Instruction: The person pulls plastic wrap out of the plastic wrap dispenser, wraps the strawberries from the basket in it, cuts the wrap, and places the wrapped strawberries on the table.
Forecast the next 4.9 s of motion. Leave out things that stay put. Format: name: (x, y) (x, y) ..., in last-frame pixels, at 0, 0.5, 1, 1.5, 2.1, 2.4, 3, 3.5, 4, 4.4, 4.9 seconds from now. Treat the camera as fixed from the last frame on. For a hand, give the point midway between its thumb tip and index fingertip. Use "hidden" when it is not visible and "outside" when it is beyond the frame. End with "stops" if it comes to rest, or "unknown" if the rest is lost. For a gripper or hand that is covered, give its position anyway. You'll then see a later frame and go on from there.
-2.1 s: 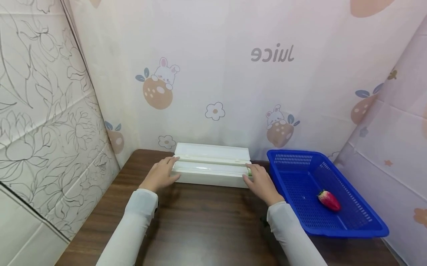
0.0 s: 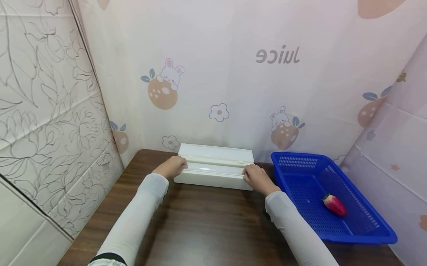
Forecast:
clear plastic wrap sheet: (215, 171) (215, 170) (216, 169) (216, 169) (216, 168) (216, 167) (216, 166) (216, 165) (217, 163) stops
left hand: (192, 168) (192, 166) (192, 163) (192, 165) (192, 161) (191, 160) (190, 158) (191, 156) (190, 153) (190, 151) (189, 148)
right hand: (252, 176) (252, 174) (253, 172) (252, 173) (251, 169) (252, 166) (254, 165) (255, 163) (256, 158) (257, 156) (258, 154)

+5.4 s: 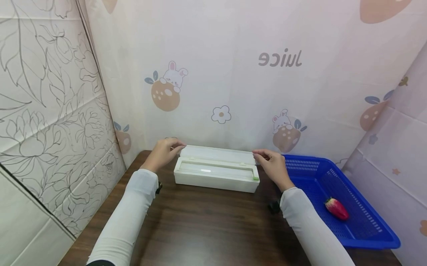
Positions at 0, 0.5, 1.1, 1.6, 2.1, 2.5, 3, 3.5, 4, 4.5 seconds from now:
clear plastic wrap sheet: (218, 160) (219, 159) (220, 156) (220, 154) (220, 151) stops
left hand: (190, 147) (190, 144) (188, 140) (188, 136) (187, 133) (186, 133) (186, 133) (183, 130) stops
right hand: (261, 154) (262, 151) (265, 147) (267, 144) (269, 142) (271, 142) (274, 142) (275, 140) (277, 138) (279, 137)

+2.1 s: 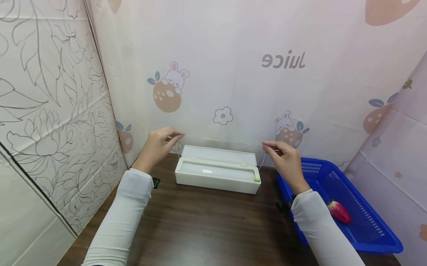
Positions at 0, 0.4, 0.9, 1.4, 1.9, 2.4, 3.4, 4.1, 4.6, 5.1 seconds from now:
clear plastic wrap sheet: (222, 154) (222, 154) (223, 154) (222, 153) (224, 152) (223, 152) (224, 153) (225, 157) (224, 164) (224, 178)
left hand: (188, 135) (188, 135) (187, 135) (185, 133) (186, 132) (185, 131) (183, 131) (182, 141) (179, 152) (179, 168)
right hand: (272, 145) (274, 145) (277, 146) (278, 144) (281, 141) (282, 141) (285, 142) (288, 149) (290, 163) (288, 181)

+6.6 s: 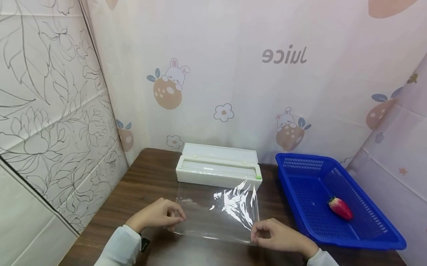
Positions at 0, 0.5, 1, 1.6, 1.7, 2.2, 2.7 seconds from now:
left hand: (189, 224) (187, 235) (182, 242) (191, 219) (192, 218) (200, 216) (202, 218)
right hand: (261, 245) (260, 252) (261, 263) (260, 240) (261, 237) (273, 221) (299, 198)

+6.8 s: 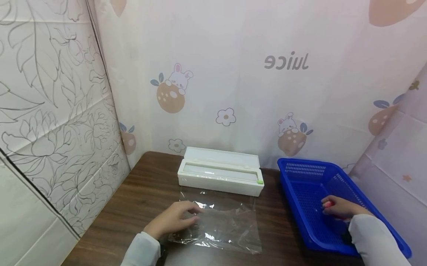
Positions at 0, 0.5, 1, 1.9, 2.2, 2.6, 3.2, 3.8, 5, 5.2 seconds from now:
red strawberry: (331, 206) (325, 200) (319, 194) (293, 195) (284, 197) (272, 199) (254, 201) (241, 207) (216, 230) (215, 230)
left hand: (206, 217) (195, 210) (189, 207) (178, 205) (177, 206) (179, 209) (186, 213) (205, 212) (218, 232) (217, 232)
right hand: (332, 208) (326, 202) (317, 196) (290, 194) (283, 198) (272, 201) (255, 202) (243, 211) (223, 234) (223, 235)

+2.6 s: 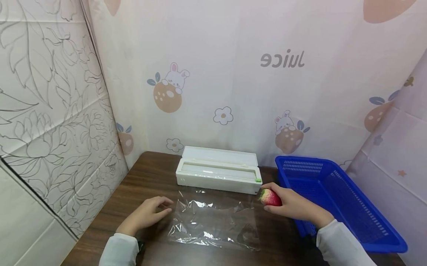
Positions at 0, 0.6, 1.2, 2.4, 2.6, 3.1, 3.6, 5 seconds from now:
clear plastic wrap sheet: (216, 218) (216, 218) (216, 218) (216, 218) (216, 218) (216, 218) (216, 218) (216, 209)
red strawberry: (270, 197) (252, 199) (239, 206) (214, 229) stops
left hand: (177, 208) (184, 213) (203, 212) (216, 230) (215, 231) (212, 232) (205, 233) (213, 229)
right hand: (269, 200) (252, 201) (240, 209) (222, 233) stops

